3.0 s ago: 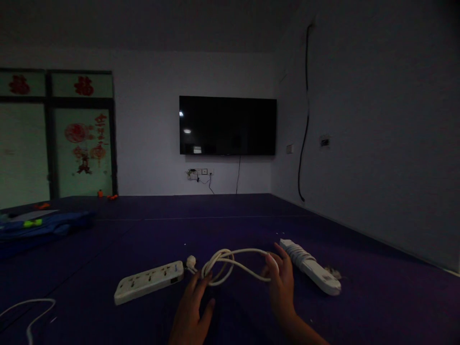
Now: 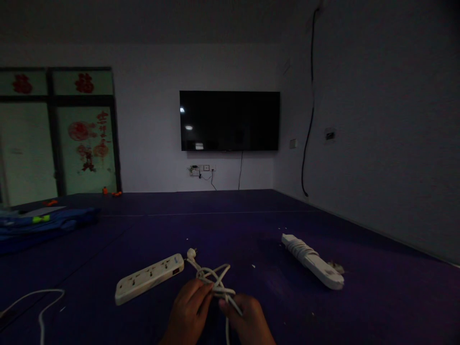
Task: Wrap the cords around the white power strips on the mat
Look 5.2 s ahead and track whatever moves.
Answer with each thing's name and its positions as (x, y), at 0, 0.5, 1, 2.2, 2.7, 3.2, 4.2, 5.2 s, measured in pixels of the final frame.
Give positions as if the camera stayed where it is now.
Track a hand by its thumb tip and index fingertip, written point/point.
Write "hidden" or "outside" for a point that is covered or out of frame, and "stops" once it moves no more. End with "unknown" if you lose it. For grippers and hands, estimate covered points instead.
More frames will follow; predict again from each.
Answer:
left hand: (209, 296)/(214, 288) (203, 286)/(207, 275) (205, 287)/(208, 272) (208, 290)/(209, 291) (208, 291)/(206, 295) (204, 277)/(203, 282) (188, 271)/(189, 262) (186, 263)/(185, 262)
right hand: (219, 300)/(227, 321) (221, 300)/(228, 323) (225, 297)/(229, 314) (239, 287)/(232, 286) (224, 303)/(220, 280) (233, 298)/(224, 293) (232, 297)/(226, 296) (227, 300)/(224, 302)

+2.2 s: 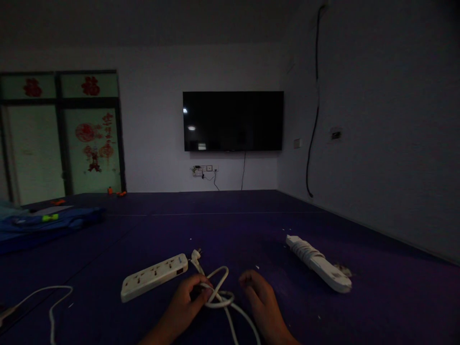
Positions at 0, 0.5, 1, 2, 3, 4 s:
left hand: (213, 289)/(213, 291) (213, 290)/(210, 295) (208, 277)/(207, 282) (193, 270)/(193, 261) (190, 262)/(189, 261) (210, 289)/(211, 287)
right hand: (244, 287)/(236, 286) (229, 303)/(224, 280) (237, 298)/(228, 293) (236, 298)/(230, 296) (231, 301)/(228, 302) (245, 269)/(245, 269)

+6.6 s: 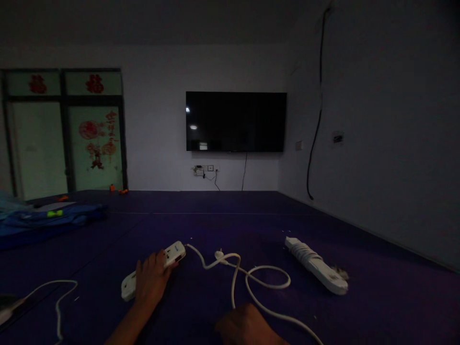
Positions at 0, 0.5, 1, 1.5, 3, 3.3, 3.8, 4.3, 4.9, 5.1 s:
white power strip with cord: (157, 268) (191, 291) (197, 298) (198, 299) (202, 304) (203, 303) (204, 307) (194, 292) (197, 291) (199, 291)
left hand: (172, 264)/(165, 254) (178, 260)/(197, 272) (189, 266)/(206, 287) (190, 268)/(204, 285) (201, 279)/(219, 324) (203, 279)/(220, 327) (202, 284)/(215, 323) (193, 269)/(210, 293) (194, 269)/(209, 277) (194, 267)/(212, 278)
right hand: (219, 333)/(218, 339) (244, 282)/(240, 289) (234, 306)/(231, 284) (241, 281)/(231, 280) (268, 266)/(263, 268) (255, 263)/(255, 268) (259, 260)/(249, 248) (229, 295)/(228, 291) (219, 329)/(223, 326) (220, 333)/(215, 326)

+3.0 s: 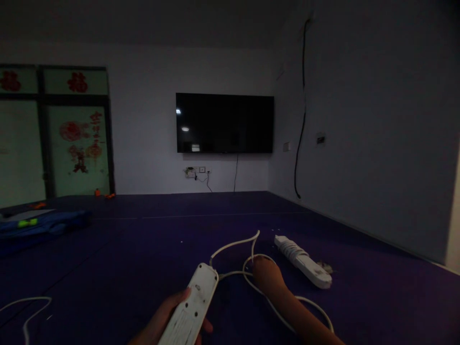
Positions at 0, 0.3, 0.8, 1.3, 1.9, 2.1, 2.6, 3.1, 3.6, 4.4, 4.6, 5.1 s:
white power strip with cord: (190, 310) (192, 309) (192, 313) (182, 298) (185, 297) (187, 297) (185, 291) (179, 291) (181, 295) (201, 318) (201, 313) (184, 287)
left hand: (190, 284)/(208, 329) (192, 284)/(209, 332) (190, 289)/(204, 329) (181, 274)/(199, 298) (182, 274)/(198, 281) (182, 272)/(201, 282) (190, 291)/(191, 265) (191, 293)/(194, 268) (195, 307)/(204, 286) (205, 343)/(200, 299) (203, 329)/(194, 293) (188, 291)/(178, 265)
right hand: (258, 265)/(254, 268) (245, 263)/(246, 268) (249, 260)/(238, 249) (219, 298)/(217, 294) (208, 334)/(212, 332) (208, 339)/(203, 332) (210, 331)/(203, 323) (207, 331)/(208, 332) (215, 328)/(206, 323) (232, 275)/(219, 266) (223, 288)/(214, 272) (217, 299)/(203, 293)

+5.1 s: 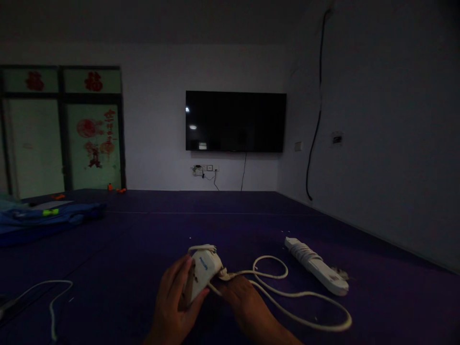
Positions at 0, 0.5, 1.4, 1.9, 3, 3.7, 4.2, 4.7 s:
white power strip with cord: (195, 282) (192, 279) (197, 286) (205, 299) (199, 278) (196, 279) (206, 292) (221, 329)
left hand: (200, 287)/(191, 261) (200, 285)/(201, 262) (199, 301)/(200, 267) (195, 324)/(210, 282) (206, 289)/(197, 266) (192, 290)/(194, 263) (196, 306)/(213, 278) outside/(229, 306)
right hand: (227, 297)/(213, 290) (222, 311)/(212, 309) (229, 307)/(220, 304) (231, 305)/(228, 297) (226, 291)/(219, 288) (226, 313)/(226, 317) (230, 313)/(235, 313) (228, 330)/(231, 310)

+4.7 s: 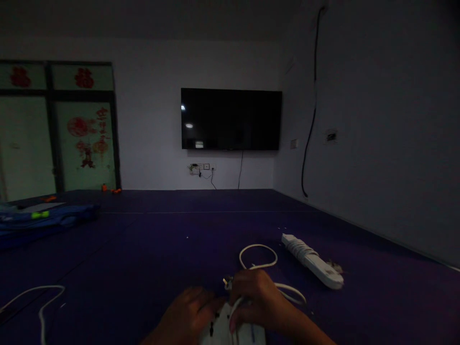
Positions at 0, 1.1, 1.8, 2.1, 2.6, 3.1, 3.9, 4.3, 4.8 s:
white power strip with cord: (219, 328) (217, 297) (192, 270) (195, 274) (197, 278) stops
left hand: outside/(227, 305) (219, 325)/(211, 280) (198, 280)/(187, 261) (195, 285)/(187, 262) (194, 291)/(192, 257) (193, 295)/(192, 260) stops

